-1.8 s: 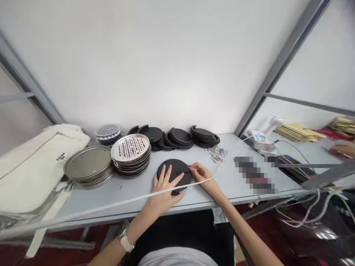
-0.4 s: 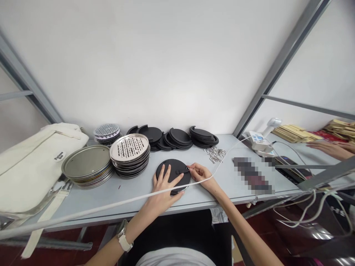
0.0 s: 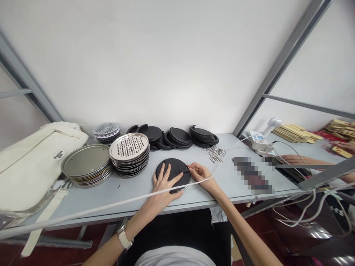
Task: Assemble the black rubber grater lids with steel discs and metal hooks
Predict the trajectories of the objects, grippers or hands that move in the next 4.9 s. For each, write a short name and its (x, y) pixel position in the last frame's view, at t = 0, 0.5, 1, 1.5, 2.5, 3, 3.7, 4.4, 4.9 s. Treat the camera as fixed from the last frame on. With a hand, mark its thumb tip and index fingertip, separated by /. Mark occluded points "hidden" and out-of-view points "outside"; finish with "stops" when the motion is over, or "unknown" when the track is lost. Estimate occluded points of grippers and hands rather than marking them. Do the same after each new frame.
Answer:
left hand: (180, 191)/(183, 174) (180, 191)/(183, 174) (187, 197)/(187, 167) (181, 194)/(188, 166) (186, 193)/(186, 164) unknown

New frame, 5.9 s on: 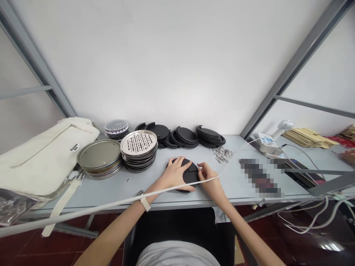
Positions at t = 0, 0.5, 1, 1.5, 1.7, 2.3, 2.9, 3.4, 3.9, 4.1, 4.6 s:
round black rubber lid: (184, 174) (184, 175) (184, 175) (184, 173) (183, 172) (180, 171) (179, 174) (177, 178) (180, 176) stops
small metal hook: (199, 167) (199, 167) (200, 168) (207, 168) (204, 168) (194, 160) (185, 153) (180, 157) stops
left hand: (194, 193)/(194, 163) (194, 194)/(194, 163) (194, 194)/(195, 164) (195, 187)/(191, 160) (195, 187)/(191, 160) (196, 176)/(182, 157) (177, 157)/(175, 157) (167, 156)/(167, 160) (176, 156)/(180, 157) (178, 156)/(181, 157) (179, 156)/(181, 158)
right hand: (199, 169)/(197, 167) (200, 170)/(197, 168) (201, 171)/(197, 169) (207, 169)/(206, 169) (203, 168)/(205, 172) (194, 159)/(195, 162) (186, 152)/(186, 155) (182, 156)/(181, 159) stops

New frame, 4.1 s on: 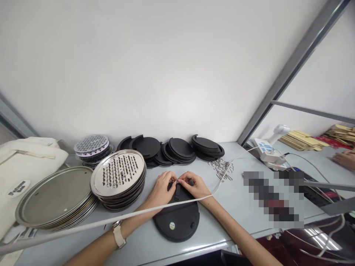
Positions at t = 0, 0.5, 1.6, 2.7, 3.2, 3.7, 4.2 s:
left hand: (173, 182)/(177, 182) (175, 182)/(177, 185) (176, 183)/(179, 187) (170, 181)/(173, 181) (169, 178)/(172, 180) (170, 179)/(173, 175) (171, 179)/(172, 181)
right hand: (180, 180)/(180, 182) (179, 179)/(181, 182) (186, 184)/(179, 180) (177, 177)/(173, 179) (179, 173)/(176, 174) (176, 173)/(179, 179) (175, 172)/(179, 180)

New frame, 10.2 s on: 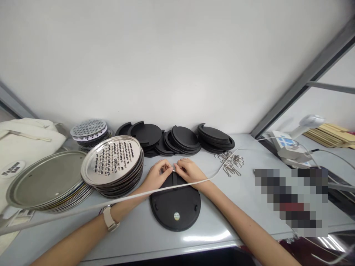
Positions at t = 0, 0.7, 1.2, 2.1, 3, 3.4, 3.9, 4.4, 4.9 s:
right hand: (175, 165)/(182, 174) (176, 165)/(181, 173) (177, 163)/(182, 172) (179, 162)/(184, 171) (175, 165)/(180, 171) (176, 174)/(172, 173) (181, 171)/(178, 171) (177, 165)/(179, 172) (179, 166)/(181, 175)

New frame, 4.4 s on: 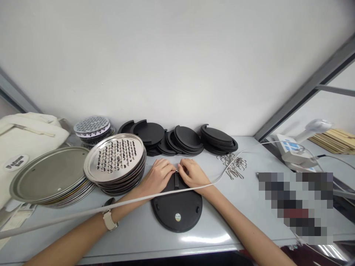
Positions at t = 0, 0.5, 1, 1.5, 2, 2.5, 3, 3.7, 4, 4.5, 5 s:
right hand: (180, 165)/(181, 172) (181, 166)/(183, 175) (180, 166)/(184, 176) (181, 165)/(186, 176) (181, 163)/(188, 178) (179, 167)/(182, 173) (181, 165)/(182, 170) (181, 164)/(182, 168) (181, 165)/(182, 165) (180, 166)/(182, 168) (178, 168)/(178, 169)

